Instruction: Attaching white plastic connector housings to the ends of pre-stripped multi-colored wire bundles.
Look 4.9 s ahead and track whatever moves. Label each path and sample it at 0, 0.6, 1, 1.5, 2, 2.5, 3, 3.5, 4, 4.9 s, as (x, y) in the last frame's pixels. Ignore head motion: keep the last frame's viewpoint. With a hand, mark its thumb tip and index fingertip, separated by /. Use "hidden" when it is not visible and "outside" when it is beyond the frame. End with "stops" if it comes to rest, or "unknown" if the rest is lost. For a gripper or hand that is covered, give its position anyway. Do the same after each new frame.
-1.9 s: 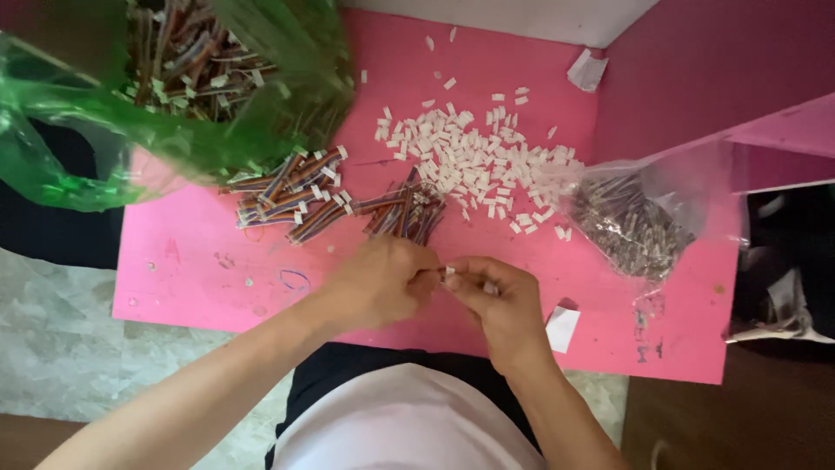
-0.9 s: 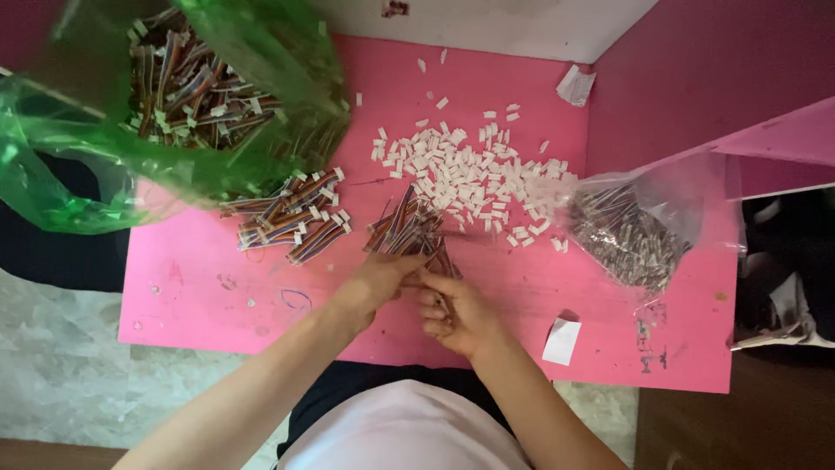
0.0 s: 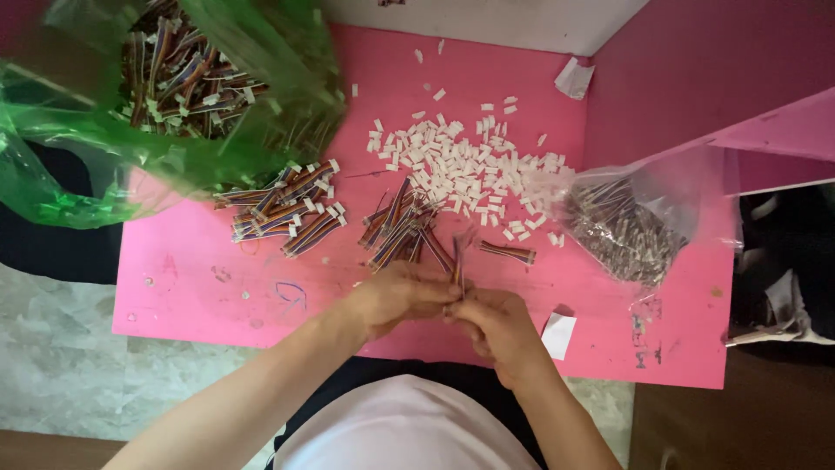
multi-colored wire bundle: (458, 270) (448, 280) (448, 318) (437, 304) (429, 307) (422, 312) (426, 301) (433, 285) (434, 282) (424, 277)
white connector housing: hidden hidden hidden hidden (468, 289) (471, 305) (469, 297) (469, 286) (470, 285) (452, 281)
left hand: (451, 280)/(466, 291) (454, 272)/(465, 277) (467, 300)/(477, 304) (458, 283)/(467, 294) (454, 302)/(466, 309) (450, 311)/(450, 323) (454, 305)/(455, 312) (447, 297)/(448, 294) (445, 296)/(445, 296) (432, 286)/(435, 286)
right hand: (458, 306)/(455, 319) (446, 323)/(450, 333) (482, 273)/(463, 274) (501, 259)/(474, 265) (481, 290)/(466, 279) (487, 306)/(474, 297) (483, 302)/(473, 288) (471, 297)/(469, 286) (478, 289)/(475, 279) (454, 289)/(451, 279)

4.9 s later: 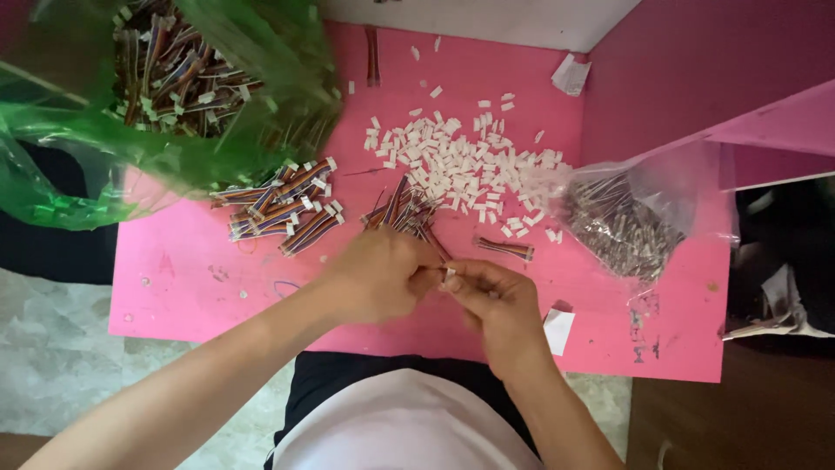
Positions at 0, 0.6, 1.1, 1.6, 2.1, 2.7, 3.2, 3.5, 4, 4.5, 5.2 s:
multi-colored wire bundle: (504, 248) (504, 246) (459, 252) (429, 244) (436, 303) (431, 325) (425, 305) (409, 299) (417, 320) (411, 310) (413, 301)
left hand: (429, 279)/(431, 279) (352, 215)/(348, 192) (456, 260)/(467, 259) (432, 238)/(450, 239) (456, 286)/(463, 298) (453, 300)/(464, 312) (450, 281)/(458, 288) (437, 277)/(449, 282) (443, 305)/(454, 310) (441, 309)/(449, 313) (439, 310)/(440, 315)
right hand: (451, 282)/(448, 272) (516, 257)/(526, 243) (483, 275)/(470, 283) (452, 291)/(443, 289) (492, 265)/(485, 288) (461, 276)/(447, 271) (472, 257)/(459, 260) (490, 264)/(466, 250) (464, 284)/(450, 279) (474, 300)/(460, 283) (476, 298)/(459, 285)

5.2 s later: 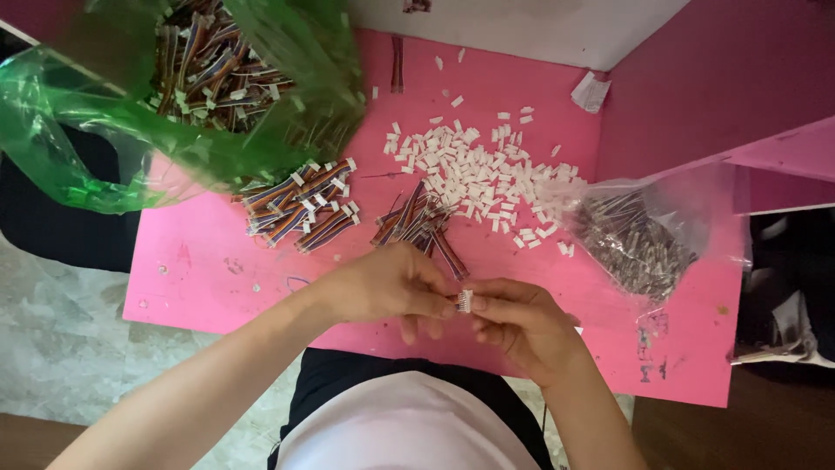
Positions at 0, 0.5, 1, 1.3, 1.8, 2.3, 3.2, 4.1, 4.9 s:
multi-colored wire bundle: (424, 302) (427, 290) (428, 283) (424, 285) (356, 230) hidden hidden hidden hidden
multi-colored wire bundle: (450, 256) (450, 256) (450, 256) (450, 256) (446, 257) (455, 256) (467, 268) (420, 290) (420, 325)
white connector housing: (466, 302) (462, 292) (462, 287) (458, 292) (390, 223) hidden hidden hidden hidden
left hand: (450, 311)/(450, 316) (449, 304)/(444, 306) (442, 294)/(437, 302) (434, 297)/(433, 294) (382, 241)/(388, 231) (434, 287)/(432, 288) (470, 285)/(480, 287) (443, 266)/(453, 281) (453, 320)/(459, 333)
right hand: (484, 302)/(468, 289) (469, 300)/(464, 287) (467, 295)/(462, 281) (461, 299)/(457, 287) (464, 273)/(459, 271) (474, 276)/(470, 282) (457, 309)/(446, 305) (500, 284)/(482, 251) (482, 299)/(467, 284)

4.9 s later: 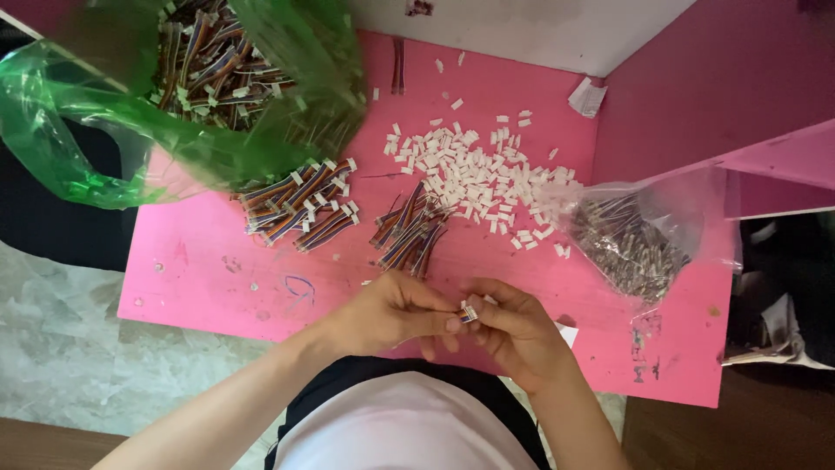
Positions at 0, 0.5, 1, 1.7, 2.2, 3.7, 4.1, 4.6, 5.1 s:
multi-colored wire bundle: (424, 329) (418, 324) (413, 318) (424, 304) (424, 305) (429, 292) (421, 288) (406, 270) hidden
white connector housing: (471, 311) (476, 310) (470, 308) (463, 303) (463, 307) (460, 290) (451, 291) (440, 270) hidden
left hand: (453, 324)/(459, 336) (450, 319)/(452, 328) (450, 316)/(446, 327) (451, 311)/(441, 320) (448, 312)/(437, 316) (431, 302)/(436, 302) (435, 299)/(435, 297) (426, 275)/(419, 275) (401, 279)/(378, 268)
right hand: (481, 303)/(466, 288) (492, 306)/(474, 304) (489, 310)/(472, 301) (477, 307)/(470, 297) (480, 308)/(472, 301) (462, 301)/(459, 287) (451, 302)/(448, 288) (487, 297)/(475, 276) (604, 300)/(608, 290)

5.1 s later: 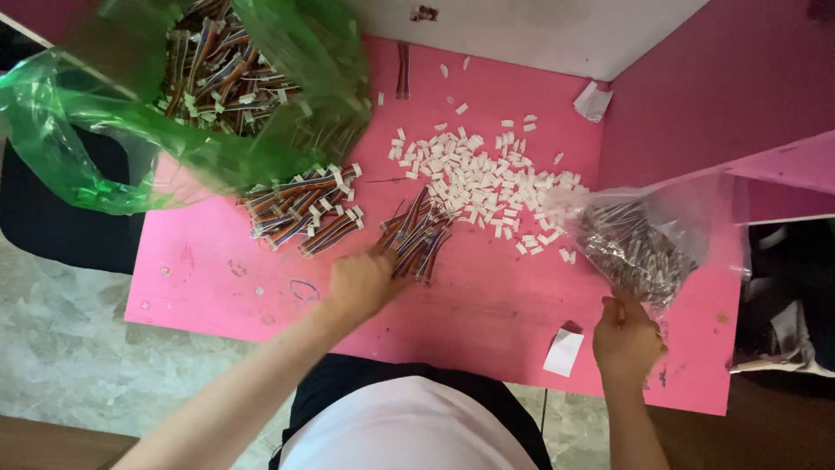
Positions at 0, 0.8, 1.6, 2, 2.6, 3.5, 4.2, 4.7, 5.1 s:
multi-colored wire bundle: hidden (440, 265) (432, 302) (431, 323) (415, 321) (412, 315) (421, 307) (424, 306) (428, 290)
white connector housing: hidden hidden hidden (473, 316) (467, 311) (466, 305) (456, 310) (460, 299) (457, 289)
left hand: (407, 282)/(383, 271) (448, 287)/(451, 287) (461, 279)/(469, 294) (459, 327)/(459, 343) (445, 314)/(446, 331) (447, 310)/(446, 324) (444, 308)/(434, 325) (441, 300)/(445, 322) (437, 300)/(430, 300)
right hand: (610, 304)/(614, 294) (449, 299)/(438, 301) (495, 273)/(471, 254) (478, 296)/(472, 301) (486, 308)/(471, 300) (486, 306)/(469, 292) (465, 314)/(457, 301) (469, 303)/(462, 289) (460, 299)/(454, 287)

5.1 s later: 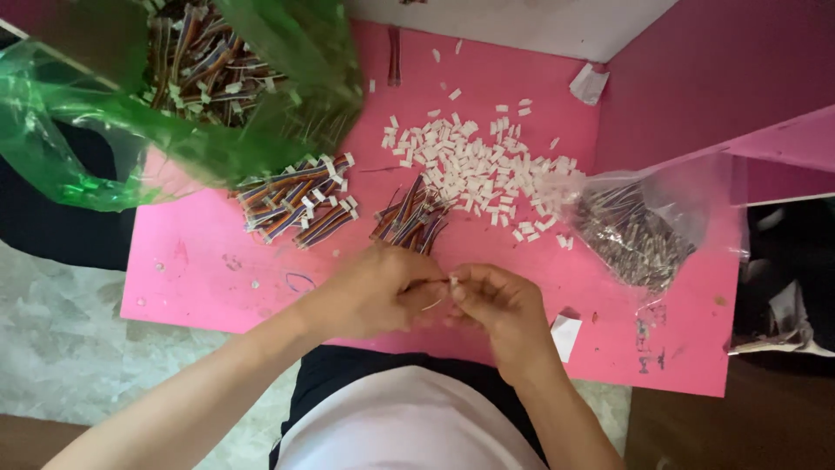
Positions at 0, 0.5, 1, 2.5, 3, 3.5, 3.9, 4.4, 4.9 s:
multi-colored wire bundle: (424, 283) (424, 280) (437, 273) hidden hidden hidden hidden hidden hidden
multi-colored wire bundle: hidden hidden hidden hidden (410, 239) (439, 218) (420, 265) (428, 291) (418, 286)
handful of white connector housings: hidden hidden hidden (517, 147) (506, 200) (500, 249) (495, 293) (493, 277) (494, 284)
left hand: (434, 294)/(427, 294) (441, 294)/(439, 291) (435, 285)/(439, 268) (393, 257)/(382, 256) (402, 231)/(410, 228) (431, 236)/(451, 237) (429, 228)/(447, 234) (451, 266)/(460, 279) (443, 253)/(454, 269)
right hand: (457, 293)/(451, 280) (460, 290)/(455, 277) (466, 285)/(462, 272) (515, 148)/(515, 139) (505, 172)/(496, 175) (453, 255)/(447, 259) (460, 264)/(446, 266) (464, 240)/(452, 254) (470, 243)/(464, 260)

